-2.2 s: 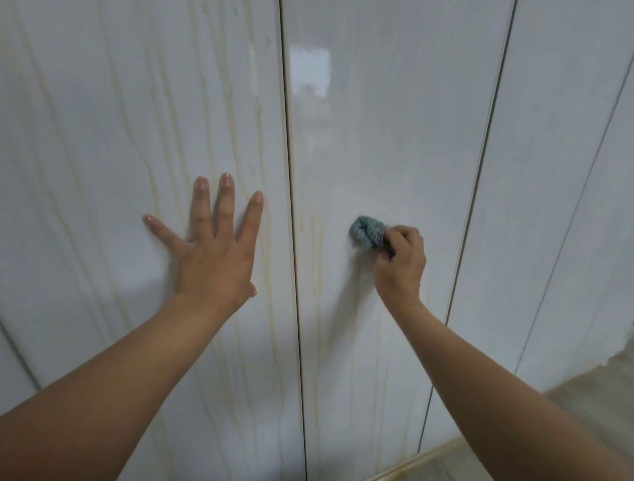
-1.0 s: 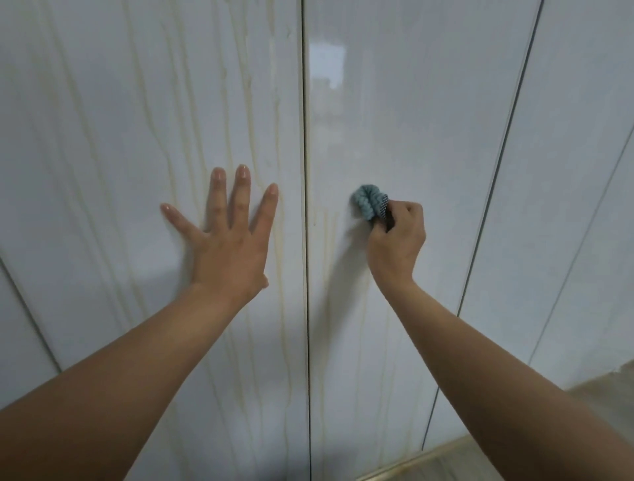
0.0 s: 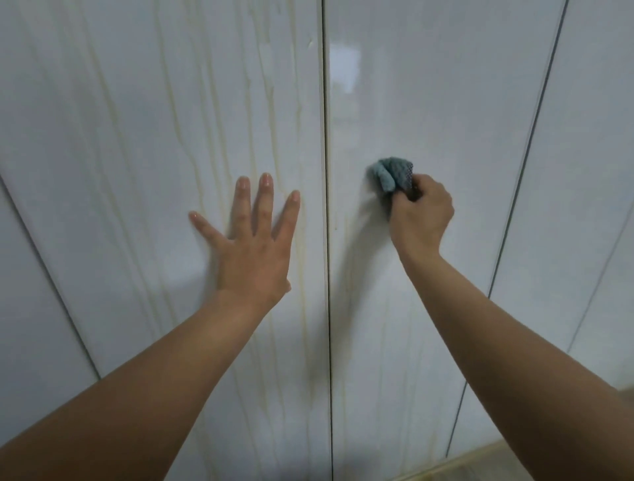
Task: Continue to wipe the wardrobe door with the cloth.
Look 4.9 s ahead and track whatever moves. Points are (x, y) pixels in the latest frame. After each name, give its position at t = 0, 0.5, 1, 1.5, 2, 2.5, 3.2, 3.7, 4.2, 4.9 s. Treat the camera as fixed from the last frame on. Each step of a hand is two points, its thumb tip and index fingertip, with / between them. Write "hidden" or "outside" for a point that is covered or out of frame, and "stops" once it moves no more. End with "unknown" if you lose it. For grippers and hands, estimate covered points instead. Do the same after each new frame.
blue-green cleaning cloth: (393, 176) (327, 180) (340, 241) (337, 318) (342, 309) (485, 255) (458, 323) (430, 274) (432, 290) (423, 271)
left hand: (293, 286)/(287, 191) (291, 279)/(286, 190) (287, 277)/(285, 190) (286, 277)/(285, 189) (299, 289)/(289, 198) (317, 345)/(304, 264) (316, 350)/(303, 263) (317, 347)/(304, 264) stops
right hand: (404, 195)/(397, 188) (356, 178)/(340, 176) (359, 239)/(349, 230) (360, 308)/(347, 303) (363, 304)/(355, 294) (504, 278)/(495, 261) (475, 347)/(466, 329) (454, 286)/(443, 269) (456, 302)/(442, 284) (439, 285)/(429, 266)

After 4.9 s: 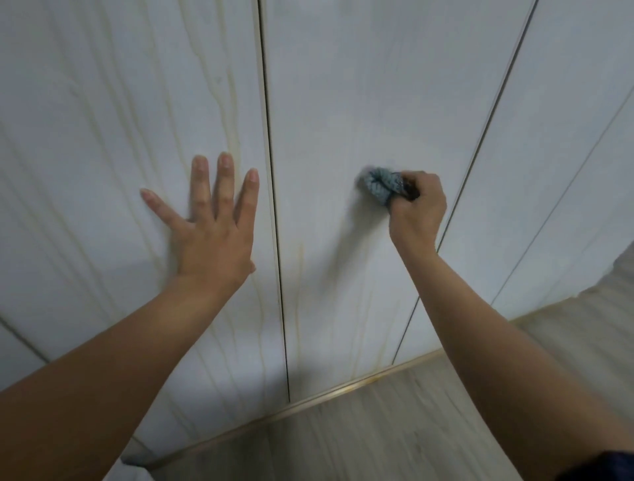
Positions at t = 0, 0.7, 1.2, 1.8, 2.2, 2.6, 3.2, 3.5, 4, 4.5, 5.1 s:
blue-green cleaning cloth: (385, 185) (366, 233) (357, 214) (322, 241) (328, 280) (302, 226) (298, 236) (291, 284) (337, 303) (434, 299) (408, 286)
left hand: (259, 265)/(244, 168) (257, 260)/(244, 170) (253, 254)/(241, 170) (250, 245)/(242, 170) (252, 246)/(246, 172) (249, 247)/(242, 171) (251, 247)/(243, 170) (247, 241)/(245, 172) (258, 247)/(244, 174) (262, 321)/(267, 264) (256, 321)/(263, 268)
right hand: (401, 202)/(392, 179) (387, 249)/(375, 230) (376, 230)/(369, 213) (348, 241)/(335, 228) (346, 280)/(341, 271) (330, 235)/(316, 218) (326, 240)/(312, 223) (309, 279)/(302, 275) (358, 313)/(348, 301) (440, 313)/(436, 303) (415, 297)/(413, 287)

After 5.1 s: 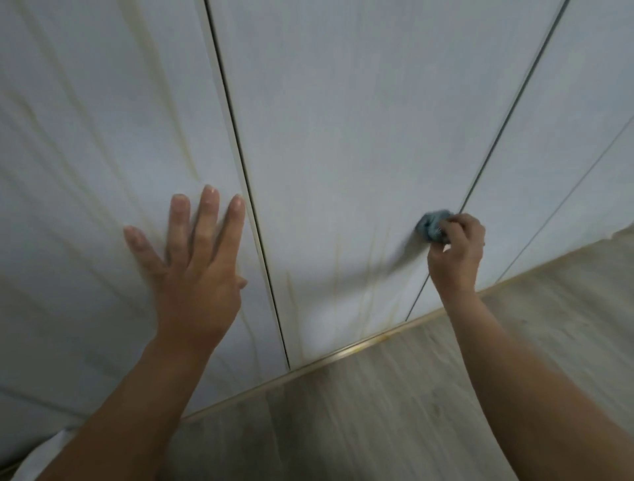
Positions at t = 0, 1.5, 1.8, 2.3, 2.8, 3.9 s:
blue-green cleaning cloth: (435, 226) (392, 240) (391, 230) (386, 266) (416, 226) (369, 272)
right hand: (445, 239)/(442, 227) (411, 249)/(402, 234) (411, 236)/(403, 223) (402, 274)/(394, 260) (420, 238)/(426, 226) (383, 282)/(380, 264)

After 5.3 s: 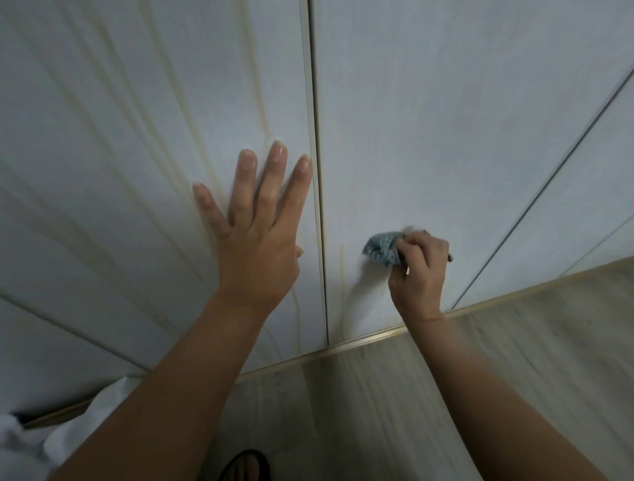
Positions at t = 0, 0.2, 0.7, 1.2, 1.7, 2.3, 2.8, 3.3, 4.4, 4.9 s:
blue-green cleaning cloth: (383, 249) (379, 289) (370, 310) (357, 208) (342, 252) (340, 296) (415, 300) (470, 271) (419, 329) (424, 281)
left hand: (290, 240)/(295, 157) (291, 240)/(296, 156) (290, 240)/(295, 157) (290, 250)/(288, 168) (276, 239)/(285, 170) (269, 236)/(286, 169) (303, 262)/(323, 204) (302, 258)/(328, 214) (301, 260)/(333, 214) (309, 257)/(331, 213)
right hand: (408, 250)/(399, 241) (402, 292)/(392, 284) (386, 319)/(378, 308) (384, 213)/(377, 198) (365, 255)/(357, 245) (357, 297)/(353, 288) (416, 308)/(419, 301) (458, 284)/(463, 276) (423, 329)/(422, 332) (417, 288)/(421, 289)

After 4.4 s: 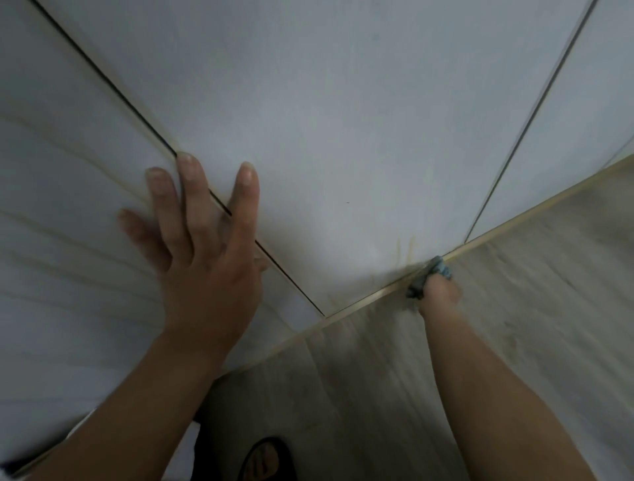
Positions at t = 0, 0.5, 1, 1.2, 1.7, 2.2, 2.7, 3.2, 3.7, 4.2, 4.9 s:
blue-green cleaning cloth: (430, 275) (419, 222) (416, 243) (406, 274) (403, 297) (338, 193) (365, 244) (373, 270) (363, 294) (336, 270) (344, 298)
left hand: (236, 238)/(230, 166) (245, 232)/(229, 165) (241, 233)/(229, 165) (242, 234)/(232, 167) (235, 238)/(231, 165) (243, 238)/(210, 178) (243, 253)/(205, 175) (241, 245)/(208, 175) (240, 250)/(216, 177) (202, 265)/(151, 191) (198, 257)/(142, 191)
right hand: (434, 274)/(434, 278) (412, 233)/(415, 233) (411, 252)/(414, 249) (407, 277)/(413, 270) (403, 303)/(403, 305) (332, 207)/(333, 216) (365, 248)/(361, 255) (374, 273)/(372, 276) (364, 293)/(366, 293) (326, 283)/(326, 279) (343, 301)/(347, 297)

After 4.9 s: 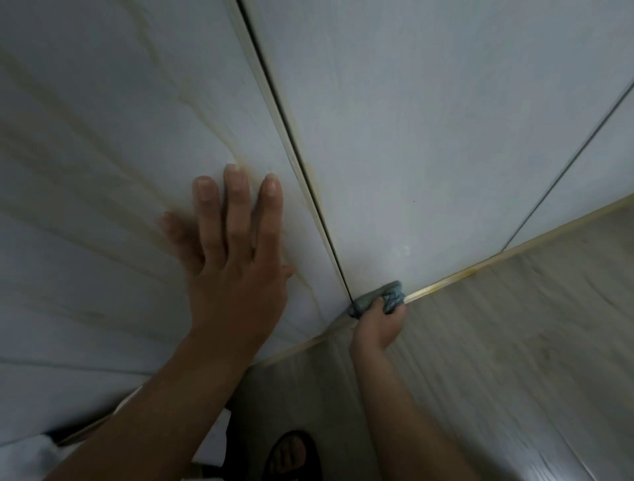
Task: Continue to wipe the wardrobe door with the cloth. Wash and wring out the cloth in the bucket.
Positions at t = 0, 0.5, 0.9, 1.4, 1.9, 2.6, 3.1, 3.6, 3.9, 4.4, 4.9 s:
blue-green cleaning cloth: (380, 298) (484, 291) (502, 259) (427, 293) (354, 331) (547, 290) hidden hidden hidden hidden hidden
left hand: (266, 244)/(250, 176) (303, 285)/(284, 228) (314, 278)/(285, 226) (306, 277)/(289, 224) (301, 286)/(308, 236) (568, 335)/(518, 282) unknown
right hand: (379, 301)/(383, 297) (482, 294)/(486, 290) (503, 264)/(505, 266) (429, 308)/(419, 294) (357, 340)/(354, 337) (523, 292)/(504, 280) unknown

